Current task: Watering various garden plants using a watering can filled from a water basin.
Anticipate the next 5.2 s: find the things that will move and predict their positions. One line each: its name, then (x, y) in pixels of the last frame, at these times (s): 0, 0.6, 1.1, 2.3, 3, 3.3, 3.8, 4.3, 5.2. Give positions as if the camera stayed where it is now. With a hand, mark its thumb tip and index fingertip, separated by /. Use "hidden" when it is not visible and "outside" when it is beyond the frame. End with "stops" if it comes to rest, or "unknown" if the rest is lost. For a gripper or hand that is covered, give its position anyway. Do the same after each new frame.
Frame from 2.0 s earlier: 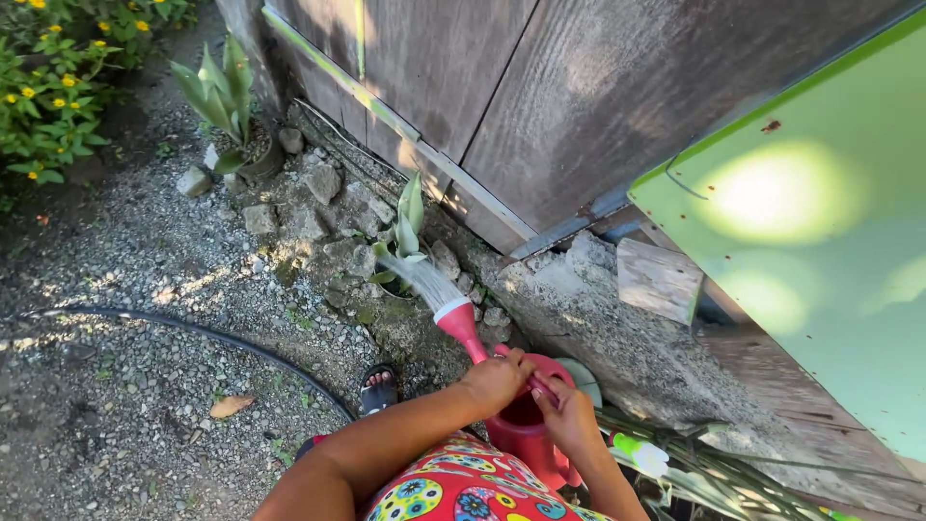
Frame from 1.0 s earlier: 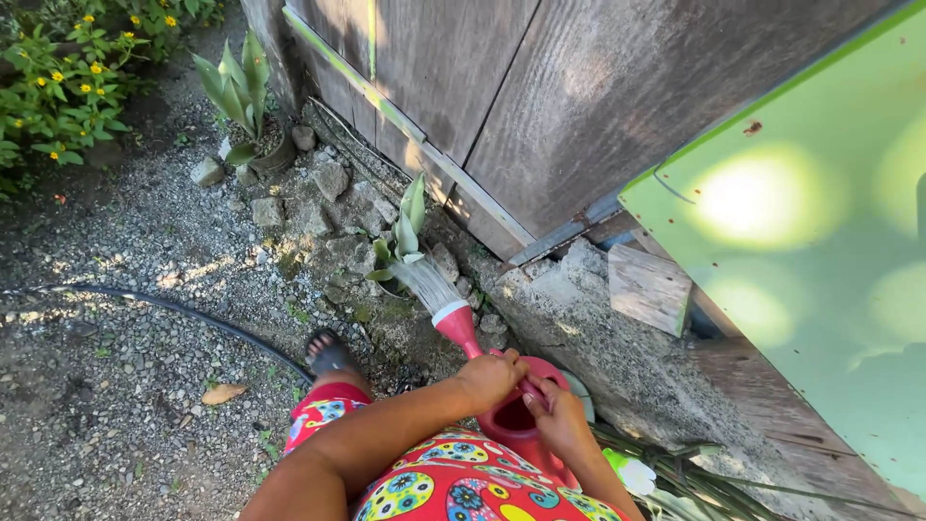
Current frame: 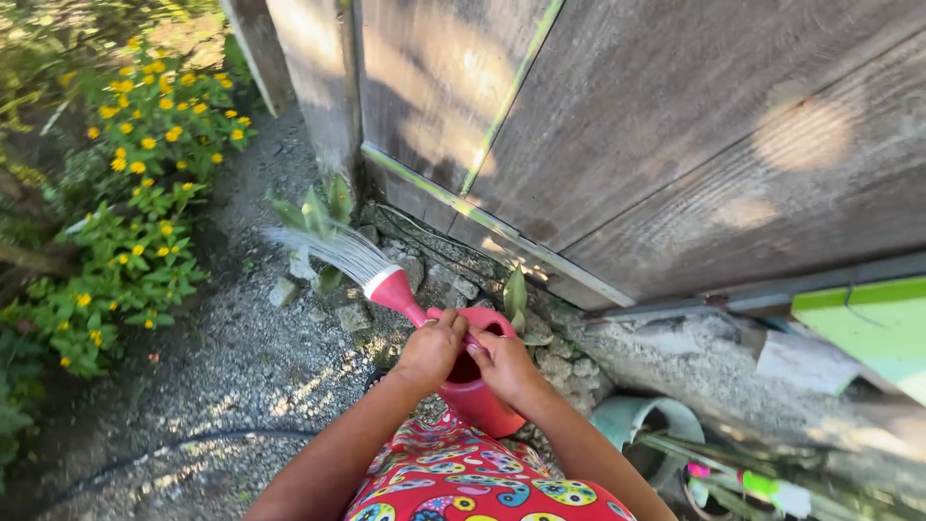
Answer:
pink watering can: (472, 369) (426, 426) (360, 441) (291, 420) (291, 434) (287, 431) (281, 368) (300, 266) (305, 321)
left hand: (451, 344)/(457, 325) (407, 377)/(416, 363) (359, 392)/(376, 376) (300, 389)/(318, 378) (296, 410)/(312, 398) (293, 406)/(310, 394) (306, 332)/(325, 318) (317, 242)/(339, 217) (313, 297)/(326, 284)
right hand: (470, 347)/(465, 326) (416, 394)/(417, 383) (367, 402)/(368, 386) (301, 402)/(316, 381) (297, 432)/(322, 407) (289, 427)/(316, 402) (315, 352)/(339, 331) (325, 265)/(350, 241) (318, 313)/(339, 294)

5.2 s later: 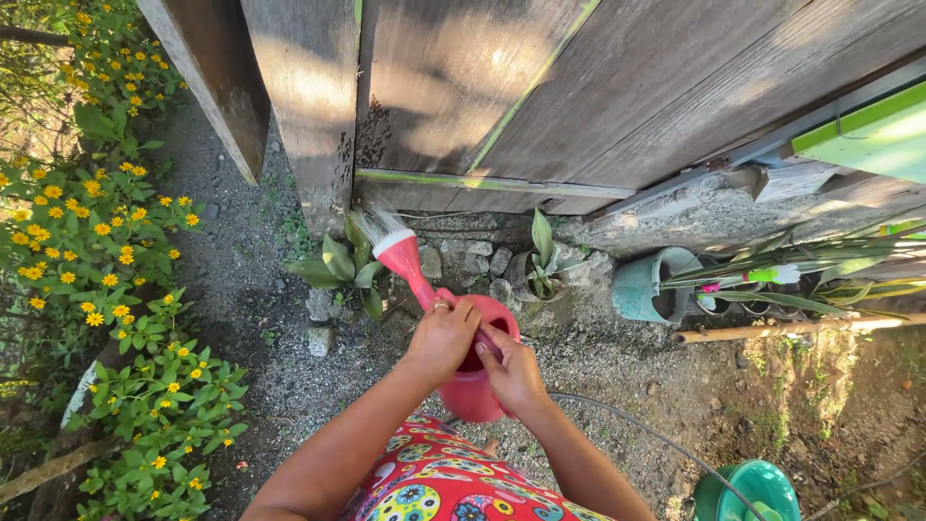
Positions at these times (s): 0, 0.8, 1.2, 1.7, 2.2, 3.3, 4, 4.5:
pink watering can: (472, 359) (472, 406) (516, 433) (598, 465) (625, 466) outside outside outside
left hand: (463, 337)/(467, 320) (455, 379)/(458, 365) (497, 406)/(511, 387) (598, 444)/(622, 409) (622, 453)/(656, 427) outside outside outside
right hand: (479, 347)/(480, 322) (471, 387)/(465, 375) (523, 417)/(521, 393) (621, 426)/(618, 410) (653, 448)/(646, 441) outside outside outside

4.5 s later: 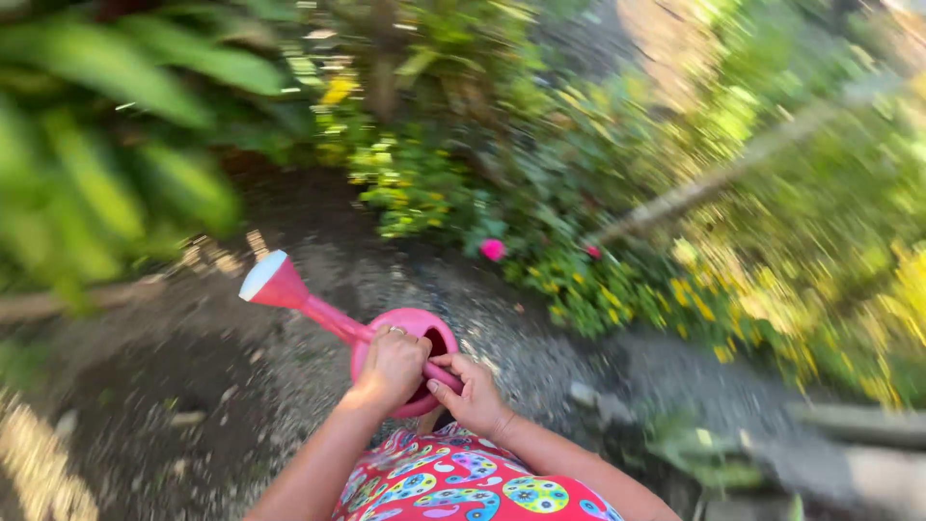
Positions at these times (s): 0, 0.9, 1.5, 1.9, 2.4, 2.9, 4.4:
pink watering can: (402, 359) (692, 416) (803, 367) (821, 357) (847, 364) (832, 332) (796, 302)
left hand: (423, 358)/(419, 357) (735, 408)/(738, 401) (817, 378)/(858, 356) (837, 363)/(875, 347) (857, 354)/(902, 339) (836, 322)/(860, 292) (796, 300)/(809, 256)
right hand: (432, 386)/(432, 364) (733, 427)/(734, 419) (851, 374)/(860, 373) (881, 353)/(885, 353) (892, 348)/(896, 349) (847, 311)/(849, 309) (812, 269)/(809, 264)

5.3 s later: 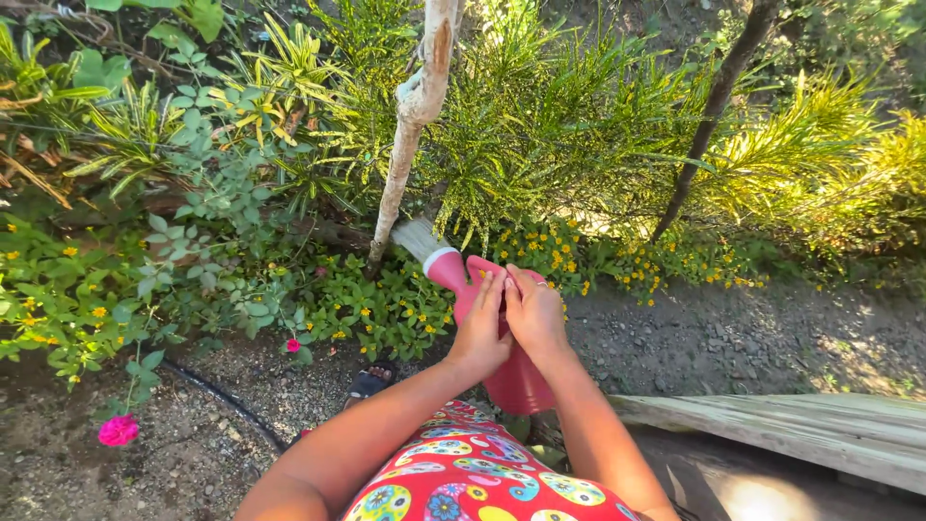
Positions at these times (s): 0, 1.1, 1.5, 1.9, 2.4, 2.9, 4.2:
pink watering can: (506, 340) (598, 401) (510, 394) (515, 416) (613, 399) (568, 404) (487, 379)
left hand: (513, 331)/(501, 270) (578, 389)/(594, 322) (500, 393)/(494, 325) (506, 409)/(499, 340) (606, 400)/(629, 347) (569, 391)/(604, 338) (470, 341)/(480, 324)
right hand: (509, 282)/(510, 267) (597, 339)/(602, 326) (510, 341)/(511, 328) (517, 361)/(517, 346) (636, 366)/(646, 356) (610, 356)/(619, 349) (507, 353)/(506, 348)

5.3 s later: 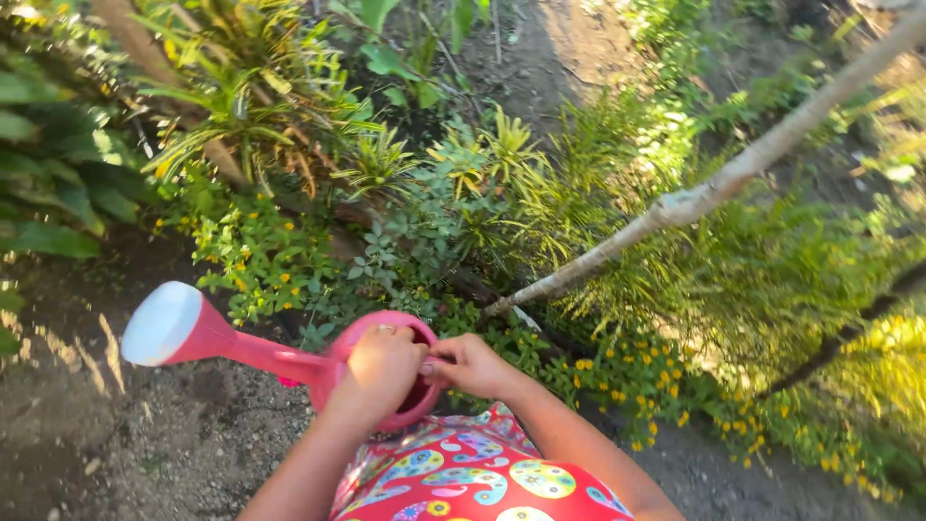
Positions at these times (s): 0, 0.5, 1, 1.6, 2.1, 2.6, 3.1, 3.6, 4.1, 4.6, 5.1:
pink watering can: (376, 370) (345, 360) (271, 392) outside outside outside outside outside outside outside outside
left hand: (422, 367)/(421, 355) (378, 340)/(376, 335) (290, 378)/(291, 378) outside outside outside outside outside outside outside outside
right hand: (425, 368)/(419, 371) (390, 346)/(375, 341) (307, 374)/(303, 368) outside/(31, 518) outside outside outside outside outside outside outside

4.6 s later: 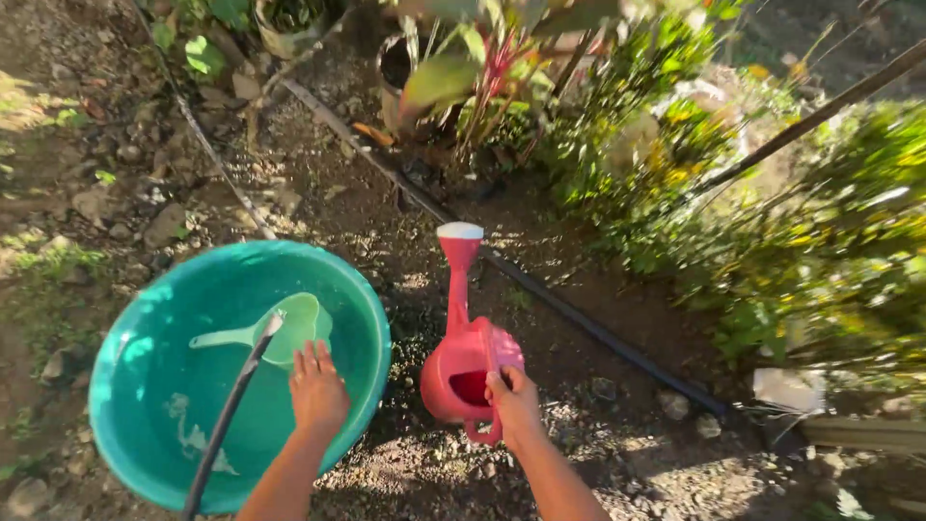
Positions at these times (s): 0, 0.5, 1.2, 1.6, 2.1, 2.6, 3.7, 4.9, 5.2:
pink watering can: (472, 369) (464, 386) (465, 375) (493, 383) (499, 380) (504, 383) (500, 379) (515, 386) (517, 388)
light green heart-shaped dipper: (287, 329) (293, 345) (320, 373) (268, 373) (323, 365) (451, 357) (460, 346) (278, 353) (309, 376)
left hand: (339, 382)/(317, 341) (332, 393)/(320, 366) (301, 418)/(280, 414) (268, 416)/(248, 408) (318, 417)/(317, 425) (437, 412)/(432, 415) (454, 415)/(442, 398) (277, 409)/(272, 406) (313, 410)/(307, 417)
right hand: (489, 374)/(487, 379) (487, 383)/(483, 383) (492, 366)/(486, 374) (507, 372)/(503, 372) (516, 364)/(510, 371) (521, 360)/(518, 355) (519, 361)/(524, 343) (532, 367)/(550, 356) (536, 373)/(570, 362)

